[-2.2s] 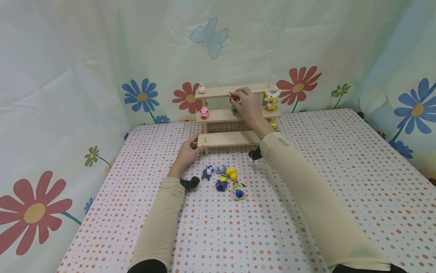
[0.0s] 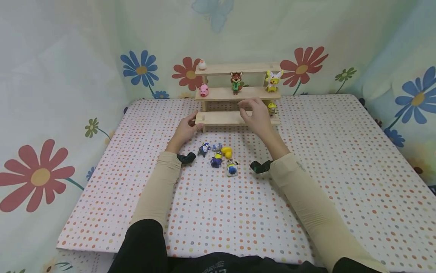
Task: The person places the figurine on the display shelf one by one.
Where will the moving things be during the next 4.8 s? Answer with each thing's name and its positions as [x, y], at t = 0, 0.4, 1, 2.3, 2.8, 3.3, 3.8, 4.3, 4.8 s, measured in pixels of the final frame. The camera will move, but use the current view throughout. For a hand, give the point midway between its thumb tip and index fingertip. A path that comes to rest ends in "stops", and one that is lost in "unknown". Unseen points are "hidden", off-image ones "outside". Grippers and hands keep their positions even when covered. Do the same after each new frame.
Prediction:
yellow duck figurine: [227, 152] [227, 152] [227, 152] [230, 153] [237, 141] [239, 132] [245, 119] [243, 119] [250, 119]
right hand: [249, 108] [247, 110] [242, 126] [235, 152] [244, 144] [246, 133] [248, 120] [250, 119] [258, 120]

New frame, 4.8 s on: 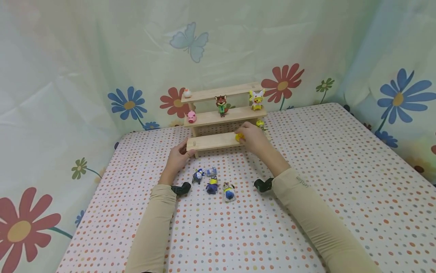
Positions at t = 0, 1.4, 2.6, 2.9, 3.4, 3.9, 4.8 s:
yellow duck figurine: [239, 136] [248, 132] stops
small light blue figurine: [212, 173] [212, 173] [212, 173] [212, 173] [210, 172] [217, 164] [243, 128]
right hand: [247, 136] [257, 127] [236, 139] [220, 164] [221, 171] [227, 163] [251, 128]

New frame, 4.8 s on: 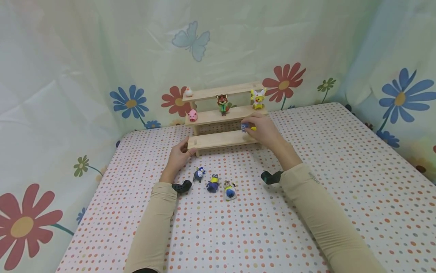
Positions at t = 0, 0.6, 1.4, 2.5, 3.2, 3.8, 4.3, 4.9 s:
right hand: [252, 127] [251, 132] [252, 133] [253, 133] [252, 132] [218, 152] [205, 179] [208, 177]

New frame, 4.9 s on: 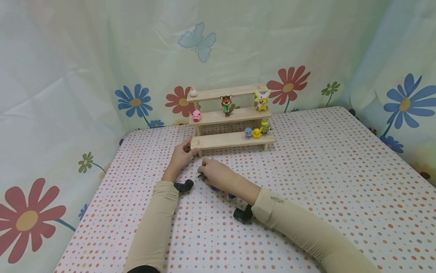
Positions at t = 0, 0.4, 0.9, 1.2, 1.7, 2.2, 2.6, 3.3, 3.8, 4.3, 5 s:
dark purple figurine with white face: [202, 175] [207, 168] [222, 141] [236, 130] [238, 129] stops
right hand: [211, 177] [216, 170] [228, 142] [241, 130] [243, 129] [244, 131] [245, 131] stops

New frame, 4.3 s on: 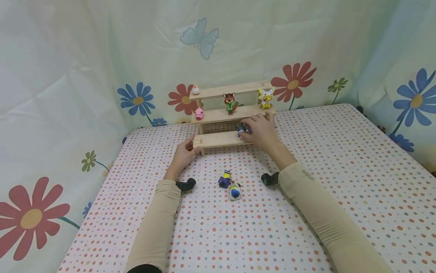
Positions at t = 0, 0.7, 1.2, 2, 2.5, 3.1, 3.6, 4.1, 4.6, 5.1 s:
navy and yellow figurine: [225, 180] [225, 180] [225, 180] [224, 171] [227, 161] [229, 128] [229, 129] stops
right hand: [250, 128] [249, 126] [229, 170] [230, 173] [235, 162] [240, 128] stops

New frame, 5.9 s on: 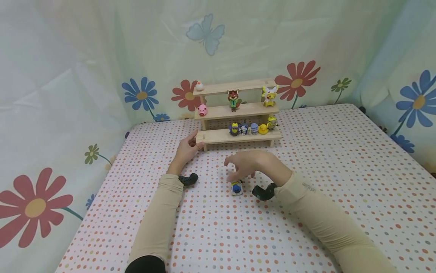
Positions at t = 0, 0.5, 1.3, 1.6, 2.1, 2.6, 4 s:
white figurine with blue base: [236, 187] [236, 187] [232, 160] [232, 163] [224, 139] [224, 130] [223, 131]
right hand: [235, 172] [239, 185] [239, 162] [239, 162] [233, 138] [229, 124] [229, 127]

